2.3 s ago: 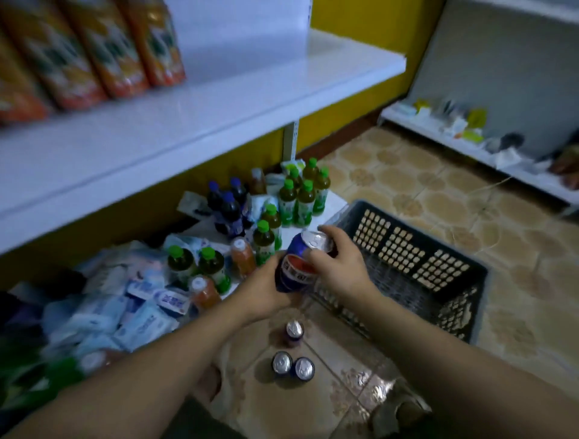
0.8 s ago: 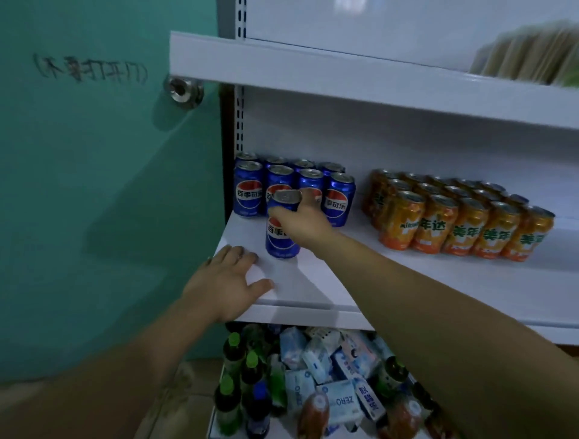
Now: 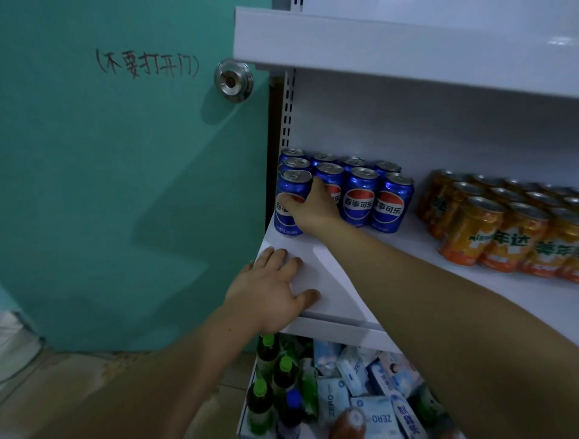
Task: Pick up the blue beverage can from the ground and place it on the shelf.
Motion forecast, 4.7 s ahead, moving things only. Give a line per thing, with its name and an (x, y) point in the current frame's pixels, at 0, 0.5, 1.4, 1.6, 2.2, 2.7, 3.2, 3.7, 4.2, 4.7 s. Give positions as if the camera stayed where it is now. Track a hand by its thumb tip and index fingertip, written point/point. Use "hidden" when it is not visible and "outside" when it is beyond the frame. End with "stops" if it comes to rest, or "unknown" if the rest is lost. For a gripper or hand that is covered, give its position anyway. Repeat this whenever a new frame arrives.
blue Pepsi can: outside outside outside outside outside outside outside (401, 272) (340, 222) (331, 210)
left hand: (315, 287)/(301, 254) (375, 314)/(350, 269) outside outside outside outside outside/(560, 369) (318, 288)/(302, 255) stops
right hand: (279, 194)/(303, 181) (469, 289)/(496, 265) outside outside outside outside outside (386, 235)/(402, 219) (333, 196)/(356, 186) (327, 189)/(350, 176)

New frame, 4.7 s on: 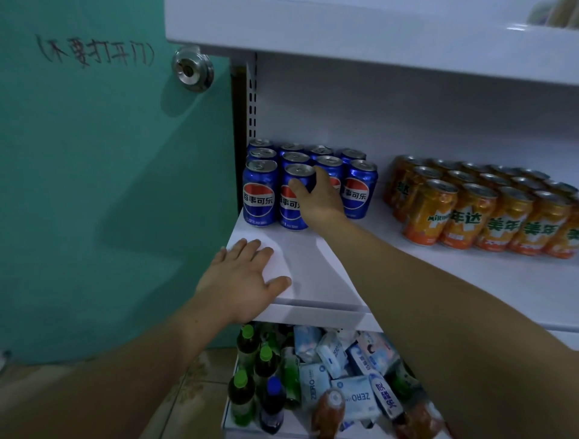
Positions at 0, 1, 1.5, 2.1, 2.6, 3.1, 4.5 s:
blue Pepsi can: outside outside outside outside outside outside (347, 220)
left hand: (285, 273)/(271, 241) outside/(570, 394) outside outside outside outside (321, 274)/(306, 242)
right hand: (293, 177)/(316, 163) outside outside outside outside outside (346, 201)/(360, 185)

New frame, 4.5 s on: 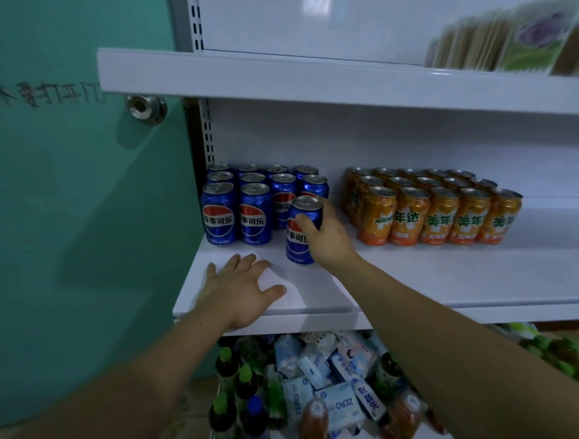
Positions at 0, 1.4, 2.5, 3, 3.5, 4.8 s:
blue Pepsi can: (303, 230) (287, 214) hidden hidden hidden (288, 214)
blue Pepsi can: outside outside outside outside outside (366, 266)
left hand: (282, 283)/(268, 255) (280, 280)/(266, 254) outside outside outside (310, 288)/(289, 267)
right hand: (298, 213)/(311, 197) (288, 223)/(308, 188) outside outside outside (362, 235)/(375, 223)

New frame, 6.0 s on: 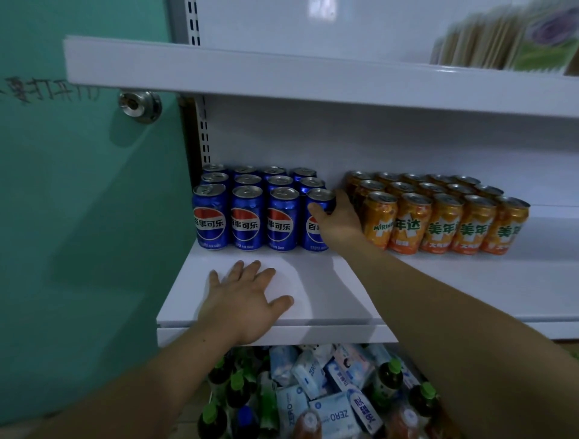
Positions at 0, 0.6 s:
right hand: (311, 201)/(327, 186) (285, 217)/(324, 184)

